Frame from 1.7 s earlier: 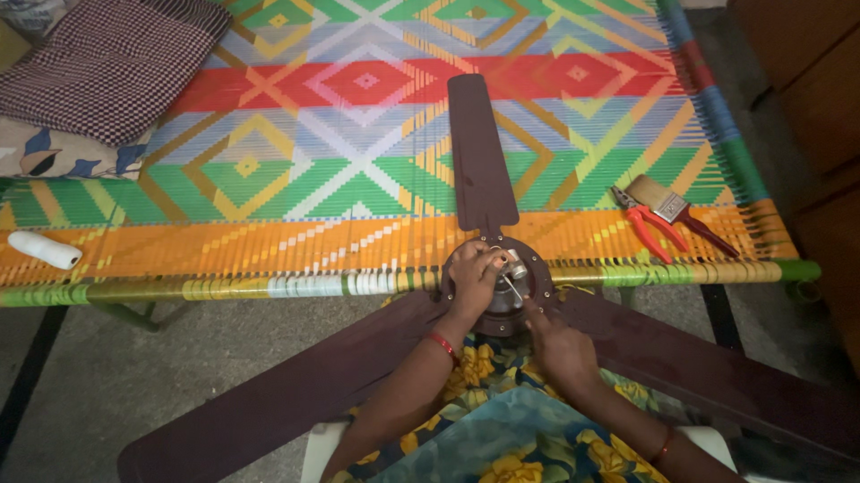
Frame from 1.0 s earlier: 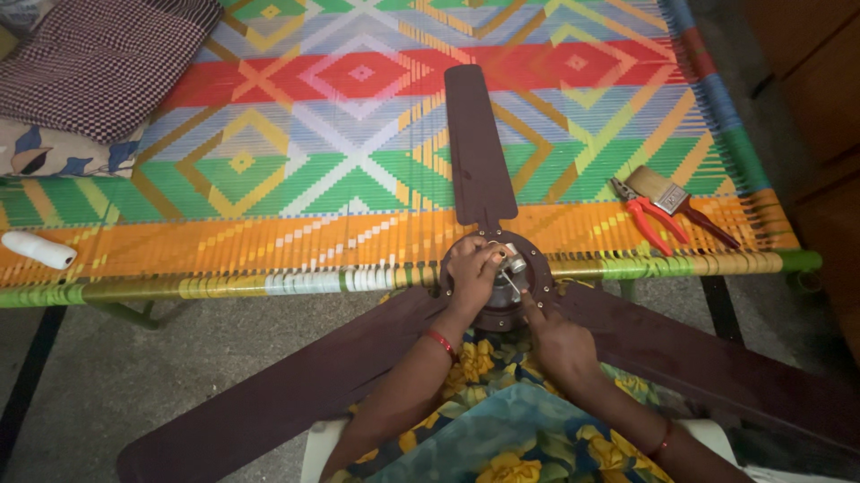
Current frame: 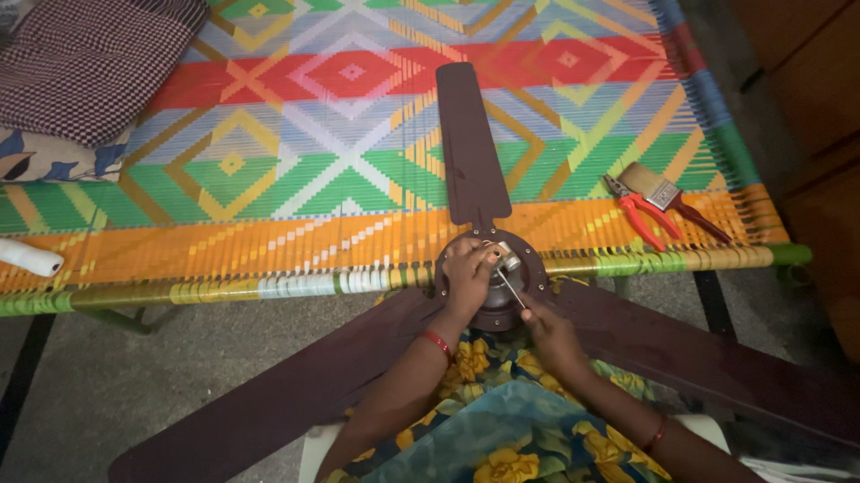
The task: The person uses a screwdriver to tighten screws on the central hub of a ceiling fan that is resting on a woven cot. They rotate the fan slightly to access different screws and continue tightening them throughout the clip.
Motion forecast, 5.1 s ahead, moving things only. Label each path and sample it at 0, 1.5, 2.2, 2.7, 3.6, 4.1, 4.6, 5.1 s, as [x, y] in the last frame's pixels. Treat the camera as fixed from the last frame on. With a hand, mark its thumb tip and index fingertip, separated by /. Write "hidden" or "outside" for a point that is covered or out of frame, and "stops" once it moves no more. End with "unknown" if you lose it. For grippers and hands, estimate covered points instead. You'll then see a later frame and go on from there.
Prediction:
black-handled screwdriver: [521, 305] [520, 307] [542, 289] [551, 290] [539, 296] [534, 299] [521, 299] [553, 289]
left hand: [495, 256]/[501, 251] [508, 291]/[514, 296] [402, 430]/[406, 423] outside outside outside/[492, 480] [475, 477]/[473, 468] outside/[463, 479]
right hand: [524, 312]/[520, 292] [524, 319]/[520, 308] [544, 300]/[538, 292] [553, 298]/[550, 293] [540, 305]/[543, 291] [535, 309]/[538, 294] [528, 314]/[525, 289] [574, 289]/[578, 268]

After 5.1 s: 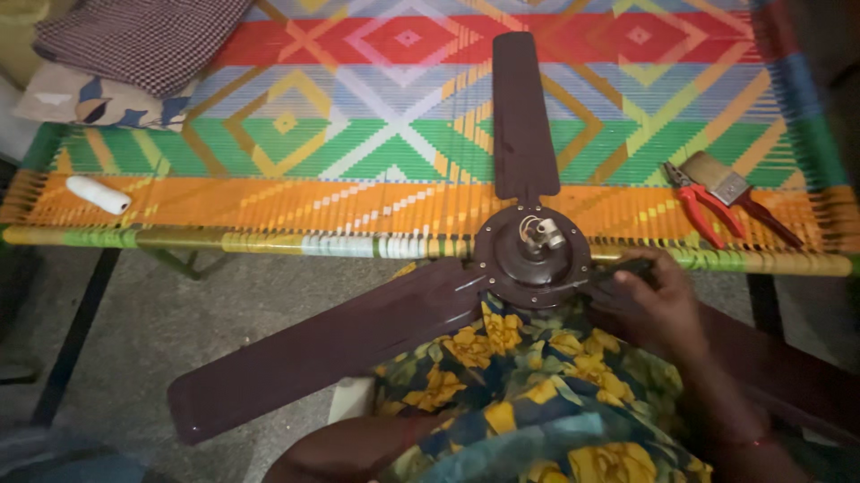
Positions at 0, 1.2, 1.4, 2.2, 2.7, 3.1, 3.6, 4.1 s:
black-handled screwdriver: [598, 276] [530, 265] [519, 265] [508, 257] [509, 256] [502, 261] [490, 269] [485, 265]
left hand: [488, 461]/[486, 452] [484, 268]/[481, 241] [485, 268]/[482, 245] [481, 275]/[482, 239] [483, 274]/[482, 238] [483, 274]/[481, 234] [487, 273]/[481, 246] [487, 275]/[480, 251]
right hand: [621, 278]/[628, 256] [541, 265]/[542, 254] [527, 262]/[524, 252] [511, 253]/[517, 236] [512, 254]/[515, 239] [507, 270]/[505, 245] [525, 272]/[505, 259] [514, 276]/[503, 266]

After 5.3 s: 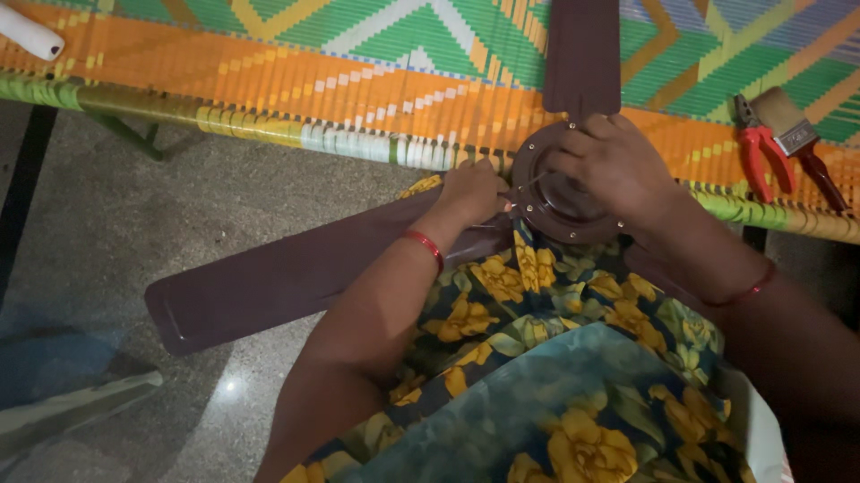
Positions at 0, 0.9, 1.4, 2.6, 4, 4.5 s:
black-handled screwdriver: [540, 177] [532, 173] hidden [700, 188] [640, 232] [636, 231]
left hand: [510, 208]/[506, 192] [508, 205]/[506, 188] [510, 199]/[502, 188] [529, 234]/[528, 167] stops
right hand: [576, 174]/[554, 161] [555, 179]/[544, 164] [556, 178]/[549, 168] [695, 196]/[714, 181] [662, 233]/[645, 228] [650, 238]/[648, 230]

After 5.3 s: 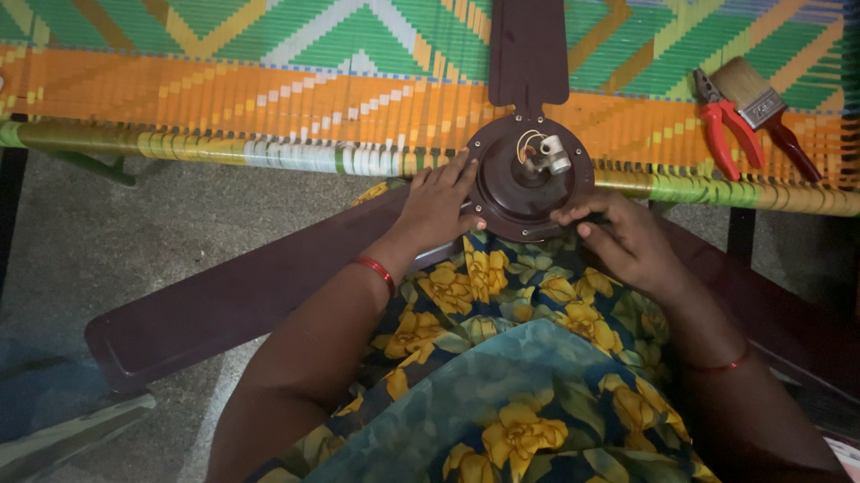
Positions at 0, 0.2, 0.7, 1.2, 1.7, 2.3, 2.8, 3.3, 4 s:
black-handled screwdriver: [570, 223] [568, 224] [547, 223] [549, 215] [554, 205] [676, 162] [626, 138] [624, 138] [605, 127]
right hand: [581, 228]/[575, 217] [573, 226]/[558, 224] [550, 232]/[536, 221] [532, 228]/[548, 205] [539, 210]/[568, 195] [698, 150]/[733, 136] [634, 134]/[654, 110] [631, 134]/[649, 112] [595, 124]/[618, 104]

